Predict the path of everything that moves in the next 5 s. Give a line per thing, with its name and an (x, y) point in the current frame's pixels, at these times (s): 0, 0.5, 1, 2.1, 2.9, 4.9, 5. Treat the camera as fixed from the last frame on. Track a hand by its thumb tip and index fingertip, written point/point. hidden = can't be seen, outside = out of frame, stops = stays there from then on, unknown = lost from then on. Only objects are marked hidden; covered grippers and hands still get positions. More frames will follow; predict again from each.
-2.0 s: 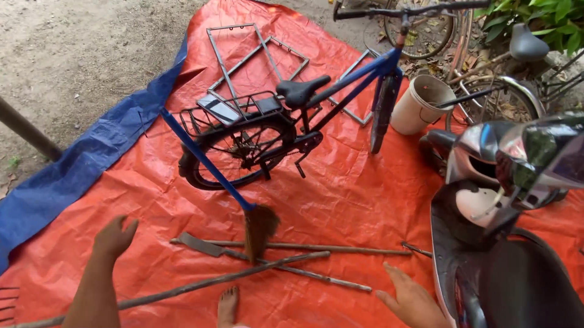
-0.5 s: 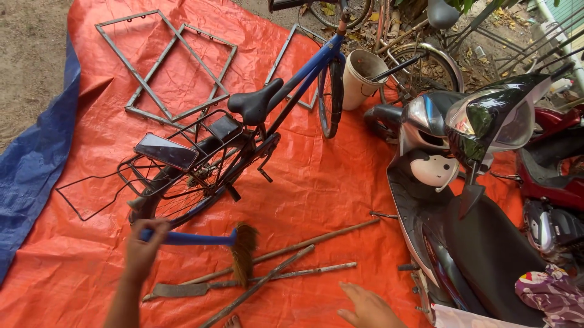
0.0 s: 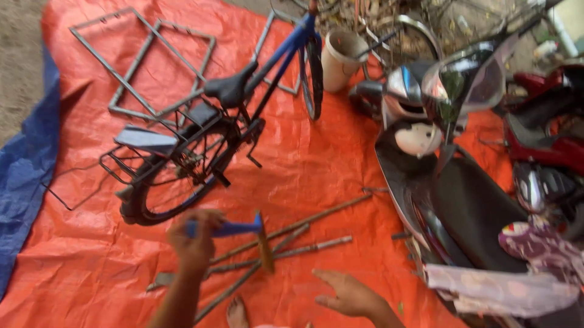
straw broom with blue handle: (239, 229) (276, 208) (340, 276) outside outside outside outside
left hand: (207, 215)/(214, 224) (203, 291)/(221, 277) outside outside/(431, 313) outside (571, 242)/(570, 232) outside
right hand: (317, 302)/(313, 273) (296, 312)/(285, 293) (363, 282)/(330, 288) outside outside outside outside

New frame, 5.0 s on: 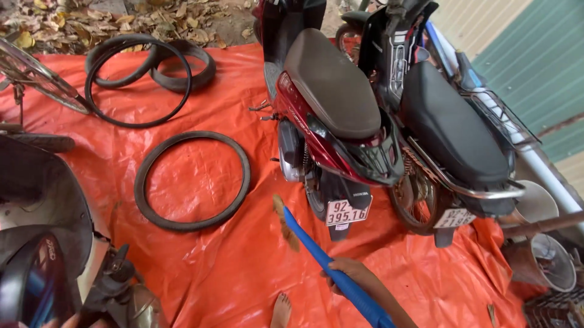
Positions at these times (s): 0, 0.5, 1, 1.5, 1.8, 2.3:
straw broom with blue handle: (312, 248) (302, 183) (276, 153) (270, 178) (264, 179) (255, 174)
left hand: (121, 303)/(103, 293) (237, 221)/(230, 213) (208, 218)/(204, 214) (196, 224)/(192, 224) (196, 237)/(195, 232) (195, 225)/(198, 217)
right hand: (331, 263)/(326, 268) (323, 184)/(314, 183) (284, 157)/(290, 157) (290, 166)/(295, 171) (286, 170)/(293, 167) (287, 165)/(292, 164)

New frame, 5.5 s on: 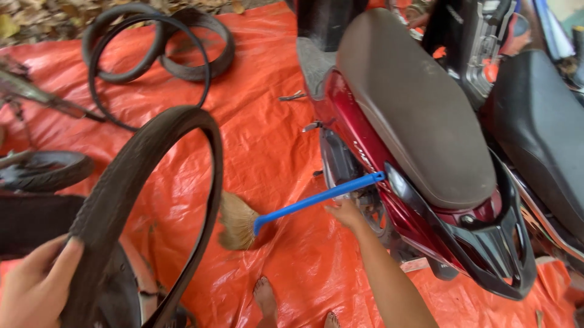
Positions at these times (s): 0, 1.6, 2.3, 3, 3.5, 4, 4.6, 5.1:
treaded bicycle tire: (151, 228) outside outside outside outside outside outside outside
left hand: (76, 245)/(80, 240) outside outside outside outside outside outside outside
right hand: (324, 207)/(332, 204) outside outside outside outside outside outside outside

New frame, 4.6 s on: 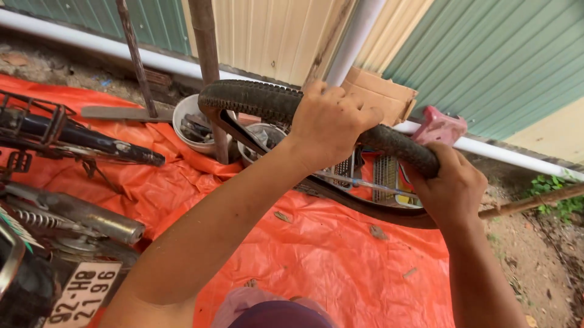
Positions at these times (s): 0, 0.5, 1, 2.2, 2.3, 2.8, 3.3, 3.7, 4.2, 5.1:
treaded bicycle tire: (324, 155) (351, 133) (377, 87) (259, 19) (251, 27) (228, 57) (217, 62) (228, 68) (233, 71) (233, 71)
left hand: (357, 120)/(370, 118) (298, 109)/(287, 45) (349, 49)/(354, 20) outside (256, 9)/outside (246, 42)/(232, 30) (246, 58)/(234, 50) (245, 64)/(232, 56) (254, 66)/(241, 58) (244, 92)/(245, 95)
right hand: (406, 160)/(427, 146) (412, 111)/(433, 98) (422, 71)/(439, 53) (300, 5)/outside (289, 13)/(289, 7) (255, 41)/(255, 33) (237, 40)/(239, 34) (259, 66)/(261, 48) (261, 55)/(268, 43) (309, 43)/(285, 37)

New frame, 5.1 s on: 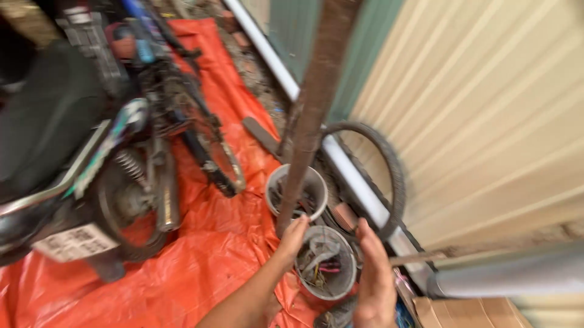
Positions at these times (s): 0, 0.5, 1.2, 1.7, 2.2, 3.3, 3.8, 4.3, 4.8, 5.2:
left hand: (305, 220)/(311, 220) outside/(282, 287) outside outside unknown
right hand: (366, 278)/(356, 231) (266, 286)/(237, 265) outside outside outside outside outside outside outside outside

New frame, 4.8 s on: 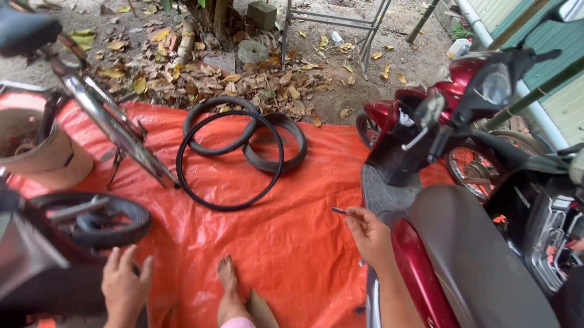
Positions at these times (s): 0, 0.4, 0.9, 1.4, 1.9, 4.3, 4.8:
thin black bicycle rim: (230, 160) (230, 160) (230, 160) (230, 160) (230, 160) (271, 127) (312, 137)
left hand: (151, 260)/(132, 247) (177, 192)/(163, 179) (192, 197)/(184, 186) (222, 197)/(217, 192) (223, 208)/(217, 205) unknown
right hand: (351, 220)/(350, 211) (292, 152)/(291, 154) (272, 168)/(271, 172) (270, 182)/(273, 188) (269, 190)/(278, 199) (319, 115)/(328, 102) (347, 181)/(371, 176)

